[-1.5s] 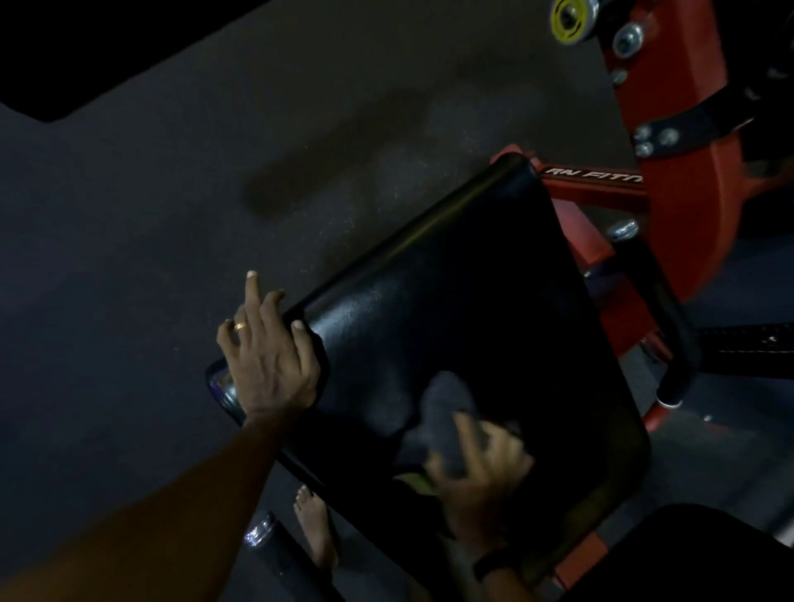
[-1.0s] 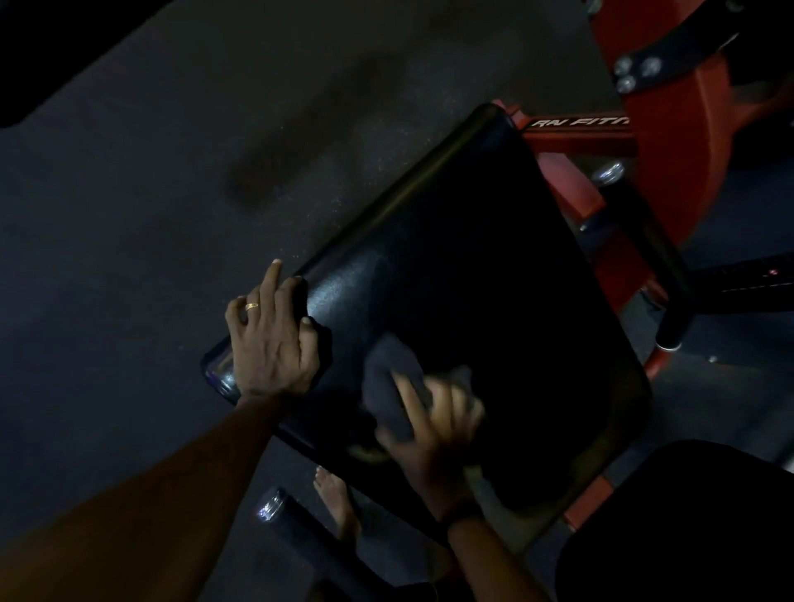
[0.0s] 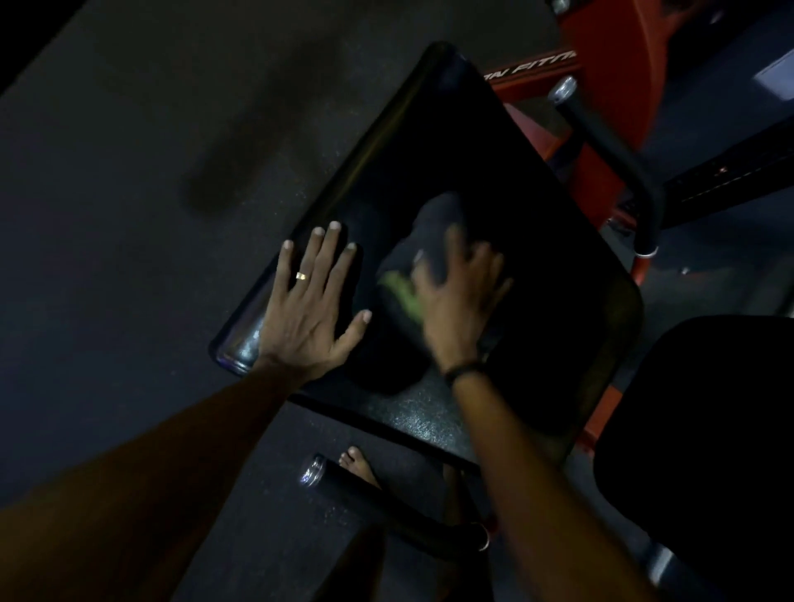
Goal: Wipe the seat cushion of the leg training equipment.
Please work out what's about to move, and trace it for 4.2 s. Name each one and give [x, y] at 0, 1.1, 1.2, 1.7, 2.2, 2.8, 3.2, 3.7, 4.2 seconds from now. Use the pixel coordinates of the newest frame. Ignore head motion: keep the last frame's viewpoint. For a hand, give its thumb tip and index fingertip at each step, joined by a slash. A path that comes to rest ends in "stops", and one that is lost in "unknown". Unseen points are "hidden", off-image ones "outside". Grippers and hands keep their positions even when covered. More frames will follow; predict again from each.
gray and green cleaning cloth: [432, 271] [494, 172] [426, 214] [531, 221] [443, 198] [402, 154] [397, 395] [534, 330] [564, 259]
left hand: [371, 308]/[346, 248] [371, 311]/[359, 256] [366, 306]/[359, 253] [361, 303]/[357, 256] [361, 304]/[357, 258] [362, 296]/[348, 256] [341, 314]/[321, 281] [438, 293]/[409, 257] [447, 128]/[438, 87]
right hand: [432, 255]/[460, 236] [506, 169]/[523, 179] [425, 213]/[447, 192] [528, 193]/[553, 186] [438, 191]/[456, 170] [386, 148]/[409, 124] [349, 386]/[363, 351] [535, 327]/[552, 304] [562, 251]/[609, 228]

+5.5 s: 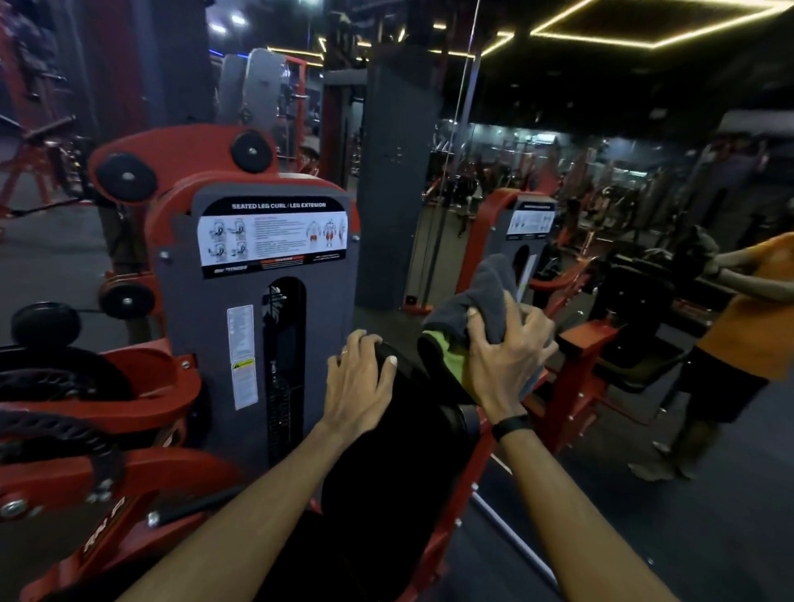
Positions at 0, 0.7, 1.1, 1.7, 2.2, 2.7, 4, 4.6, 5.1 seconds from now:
gray and green cleaning cloth: [478, 325] [401, 365] [400, 369] [444, 409] [443, 406] [454, 408] [462, 419] stops
left hand: [392, 358]/[380, 346] [364, 374]/[350, 370] [347, 404]/[332, 390] [317, 441]/[308, 416] [332, 421]/[331, 405] [418, 379]/[421, 379] [479, 388]/[457, 389] stops
right hand: [479, 311]/[503, 295] [367, 362]/[402, 335] [377, 368]/[399, 337] [415, 401]/[449, 366] [417, 395]/[457, 374] [436, 401]/[476, 398] [447, 408]/[488, 421] stops

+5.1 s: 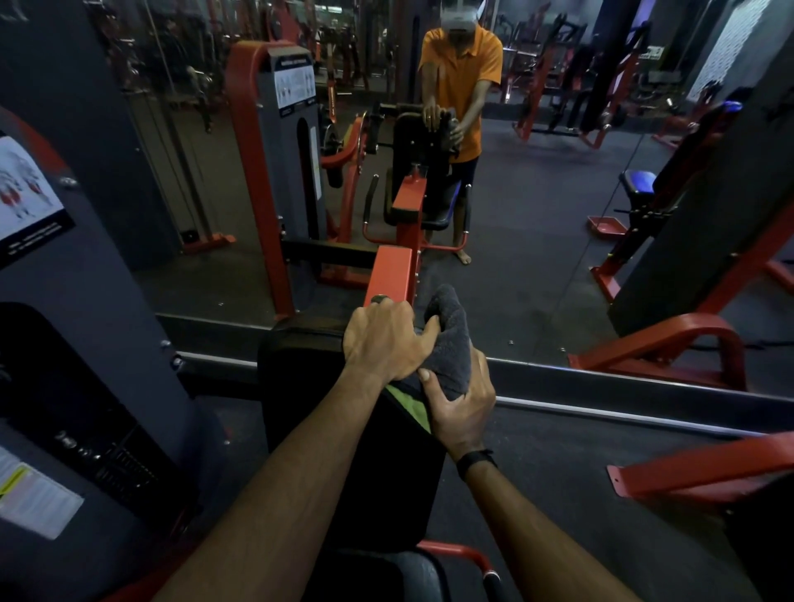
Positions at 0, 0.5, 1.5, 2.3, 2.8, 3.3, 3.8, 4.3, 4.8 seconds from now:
gray and green cleaning cloth: [438, 360] [442, 369] [415, 533] [439, 479] [445, 353] [374, 344] [342, 345] [332, 347] [286, 355]
left hand: [438, 315]/[404, 328] [444, 324]/[408, 327] [436, 327]/[405, 335] [433, 330]/[402, 342] [431, 301]/[408, 266] [241, 258]/[269, 246] [440, 348]/[412, 322] [412, 329]/[390, 328] [304, 303]/[302, 299]
right hand: [427, 360]/[454, 341] [436, 370]/[457, 353] [403, 530]/[415, 529] [462, 462]/[450, 449] [484, 336]/[472, 322] [274, 320]/[286, 312] [478, 300]/[450, 304] [435, 300]/[415, 306] [325, 296]/[353, 321]

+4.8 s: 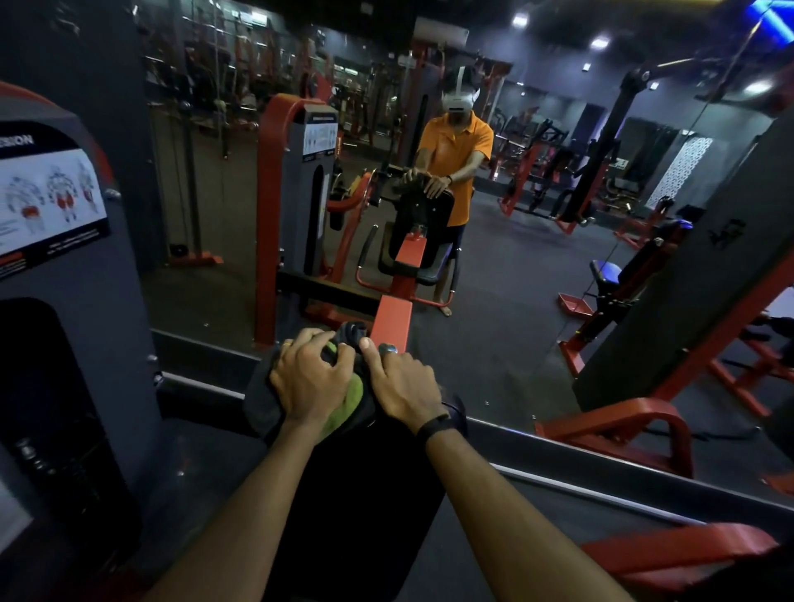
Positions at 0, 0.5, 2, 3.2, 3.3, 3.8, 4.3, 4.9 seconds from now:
gray and green cleaning cloth: [316, 391] [306, 391] [307, 388] [308, 389] [308, 388] [308, 403] [295, 434] [292, 465]
left hand: [343, 345]/[335, 340] [343, 352]/[335, 345] [342, 349]/[335, 344] [362, 346]/[338, 344] [356, 346]/[338, 342] [290, 354]/[294, 372] [265, 393]/[278, 416] [274, 400]/[283, 395]
right hand: [364, 342]/[378, 367] [355, 353]/[380, 379] [369, 351]/[380, 371] [369, 350]/[381, 368] [369, 350]/[381, 369] [361, 350]/[379, 368] [347, 359]/[385, 378] [350, 359]/[382, 374]

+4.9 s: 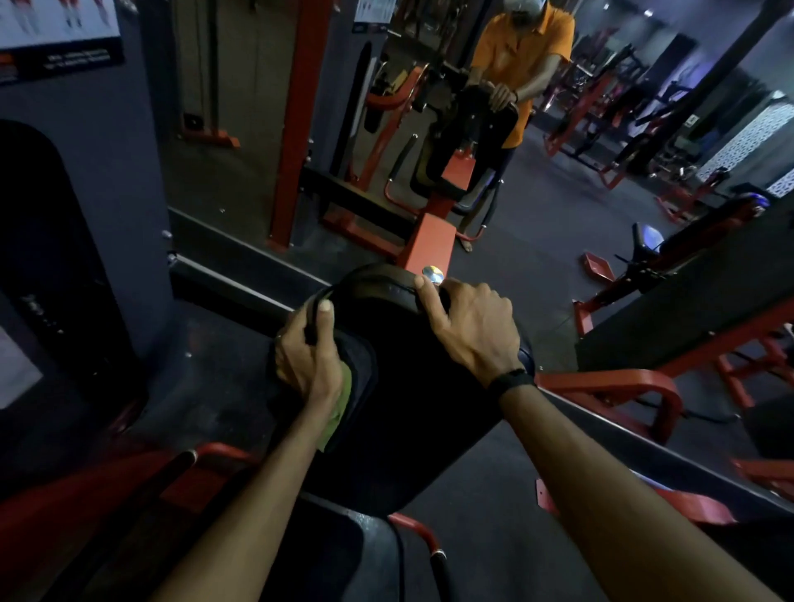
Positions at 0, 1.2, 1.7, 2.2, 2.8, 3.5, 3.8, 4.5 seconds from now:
gray and green cleaning cloth: [329, 379] [282, 455] [346, 478] [415, 504] [306, 469] [274, 469] [407, 487] [423, 477]
left hand: [318, 305]/[324, 301] [262, 421]/[246, 439] unknown
right hand: [421, 275]/[444, 299] [423, 275]/[448, 308] [419, 276]/[450, 314] [425, 295]/[441, 311] [415, 289]/[427, 289] unknown

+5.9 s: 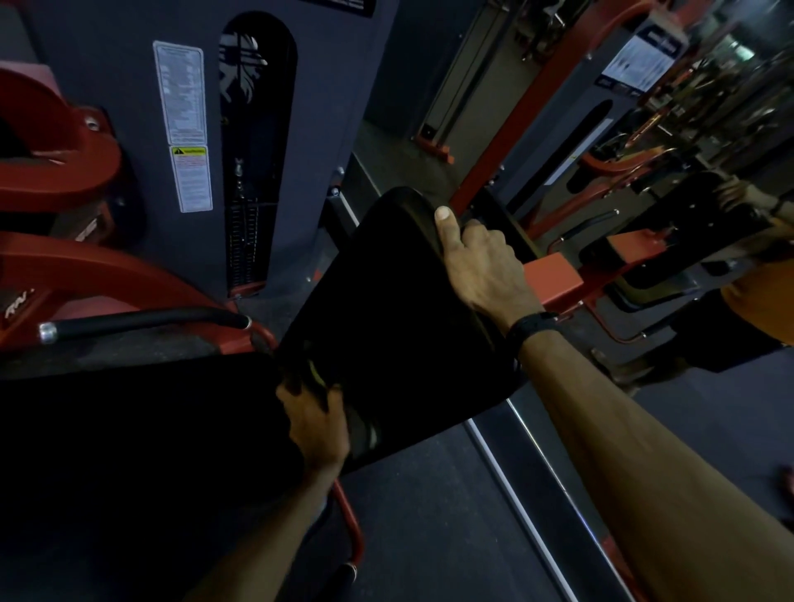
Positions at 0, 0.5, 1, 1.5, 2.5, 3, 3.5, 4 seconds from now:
gray and green cleaning cloth: [329, 403] [372, 244] [422, 351] [394, 241] [369, 355] [328, 284] [375, 265] [389, 398]
left hand: [336, 385]/[304, 377] [372, 220]/[343, 222] [455, 332]/[416, 305] [427, 211]/[390, 203] [376, 327]/[331, 344] [342, 263]/[305, 276] [404, 238]/[355, 229] [436, 380]/[393, 351]
right hand: [443, 204]/[452, 247] [480, 183]/[475, 239] [502, 166]/[444, 229] [513, 167]/[443, 224] [490, 194]/[455, 228] [473, 190]/[445, 223] [466, 195]/[443, 232] [468, 194]/[463, 245]

